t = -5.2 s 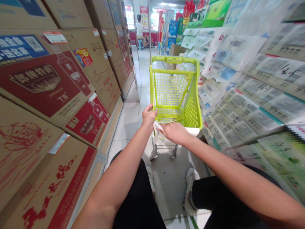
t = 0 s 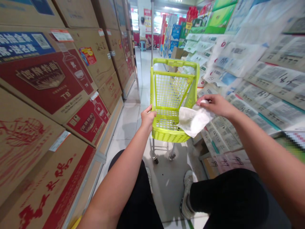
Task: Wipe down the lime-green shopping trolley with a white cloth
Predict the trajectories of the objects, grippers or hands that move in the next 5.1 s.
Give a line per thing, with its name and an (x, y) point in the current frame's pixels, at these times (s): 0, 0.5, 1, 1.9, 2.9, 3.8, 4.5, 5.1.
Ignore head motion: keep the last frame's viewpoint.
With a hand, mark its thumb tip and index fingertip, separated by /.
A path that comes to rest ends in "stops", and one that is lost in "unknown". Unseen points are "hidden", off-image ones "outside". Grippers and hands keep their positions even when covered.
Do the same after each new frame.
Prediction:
lime-green shopping trolley: (173, 102) (172, 102) (174, 103) (175, 104) (180, 105) (180, 107) stops
white cloth: (195, 119) (199, 115) (193, 119) (192, 94) (196, 102) (197, 114) (196, 123) (195, 121)
left hand: (156, 115)/(155, 103) (157, 115)/(155, 104) (158, 115)/(155, 105) (156, 116)/(152, 106) (163, 119)/(160, 108) (160, 117)/(156, 108) (160, 117)/(156, 105) (160, 116)/(154, 106)
right hand: (199, 104)/(198, 104) (202, 93)/(201, 90) (192, 113)/(199, 107) (189, 97)/(199, 81) (196, 99)/(206, 88) (194, 111)/(205, 99) (196, 118)/(206, 105) (196, 119)/(203, 106)

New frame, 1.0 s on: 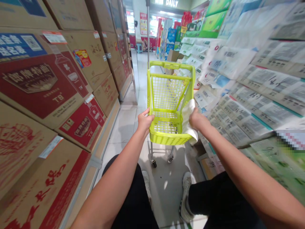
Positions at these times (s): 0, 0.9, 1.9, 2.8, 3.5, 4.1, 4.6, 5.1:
lime-green shopping trolley: (171, 105) (171, 106) (176, 107) (176, 109) (176, 111) (175, 109) (175, 109) (173, 104)
white cloth: (189, 121) (188, 96) (192, 104) (193, 116) (192, 124) (192, 123) (198, 118) (191, 114)
right hand: (189, 114)/(195, 109) (185, 99)/(195, 84) (192, 101)/(201, 90) (190, 113)/(201, 100) (193, 120)/(201, 106) (193, 121)/(199, 108) (193, 119)/(201, 105) (199, 135)/(193, 125)

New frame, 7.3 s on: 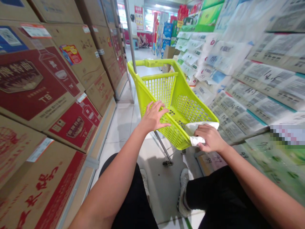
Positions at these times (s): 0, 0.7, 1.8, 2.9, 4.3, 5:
lime-green shopping trolley: (171, 105) (163, 103) (155, 103) (155, 101) (161, 102) (160, 101)
white cloth: (200, 132) (200, 130) (179, 118) (175, 118) (198, 119) (198, 119)
left hand: (169, 124)/(167, 112) (165, 117)/(169, 108) (164, 121)/(170, 110) (143, 106)/(146, 100) (158, 109)/(155, 103) (155, 106)/(152, 102)
right hand: (194, 143)/(197, 140) (183, 125)/(186, 127) (185, 128)/(186, 111) (158, 102)/(161, 103) (191, 109)/(191, 114) (198, 111)/(197, 114)

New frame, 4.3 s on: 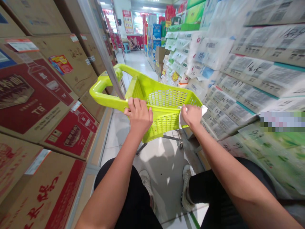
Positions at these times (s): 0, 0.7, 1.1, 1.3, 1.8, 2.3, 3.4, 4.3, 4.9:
white cloth: (192, 116) (192, 115) (173, 115) (189, 118) (189, 115) (186, 118) (200, 114) (197, 116) (187, 121)
left hand: (150, 110)/(147, 105) (147, 108)/(144, 104) (147, 108)/(145, 105) (142, 109)/(141, 104) (151, 109)/(146, 105) (145, 111)/(144, 104) (153, 109)/(145, 104) (154, 111)/(147, 105) (151, 111)/(144, 105)
right hand: (184, 107)/(185, 111) (191, 108)/(190, 111) (152, 115)/(153, 106) (173, 116)/(175, 109) (166, 113)/(172, 110) (171, 116)/(172, 108) (188, 114)/(191, 111) (182, 112)/(180, 112) (177, 115)/(182, 115)

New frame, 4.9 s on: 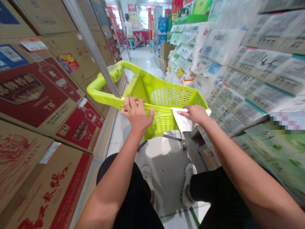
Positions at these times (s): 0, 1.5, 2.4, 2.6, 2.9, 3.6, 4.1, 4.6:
white cloth: (188, 119) (193, 117) (192, 117) (173, 116) (175, 113) (165, 116) (186, 117) (169, 116)
left hand: (151, 108)/(144, 102) (151, 108)/(147, 100) (152, 106)/(147, 101) (155, 105)/(150, 102) (146, 105)/(143, 98) (148, 106)/(144, 100) (149, 108)/(146, 101) (149, 109)/(146, 101)
right hand: (178, 113)/(183, 113) (190, 107)/(190, 111) (183, 105)/(188, 111) (159, 103)/(162, 109) (165, 102)/(169, 109) (151, 106)/(152, 107) (178, 116)/(180, 110) (152, 112)/(157, 109)

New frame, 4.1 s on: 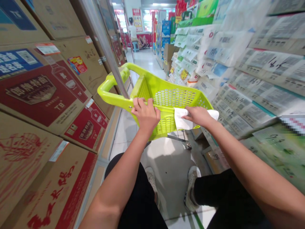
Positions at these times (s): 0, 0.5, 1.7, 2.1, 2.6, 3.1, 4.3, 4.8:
lime-green shopping trolley: (157, 101) (158, 100) (155, 100) (155, 100) (156, 101) (152, 100) (154, 102) (150, 104)
white cloth: (192, 118) (175, 117) (177, 116) (177, 116) (196, 120) (185, 118) (192, 118) (171, 120)
left hand: (156, 109)/(153, 102) (156, 110)/(153, 102) (154, 108)/(151, 101) (153, 109)/(151, 102) (158, 108)/(153, 102) (148, 107)/(147, 103) (149, 109)/(146, 101) (145, 114)/(145, 108)
right hand: (184, 116)/(186, 111) (158, 113)/(163, 109) (162, 110)/(166, 104) (161, 107)/(171, 114) (183, 106)/(188, 114) (173, 105)/(178, 112) (186, 109)/(188, 113) (158, 107)/(161, 112)

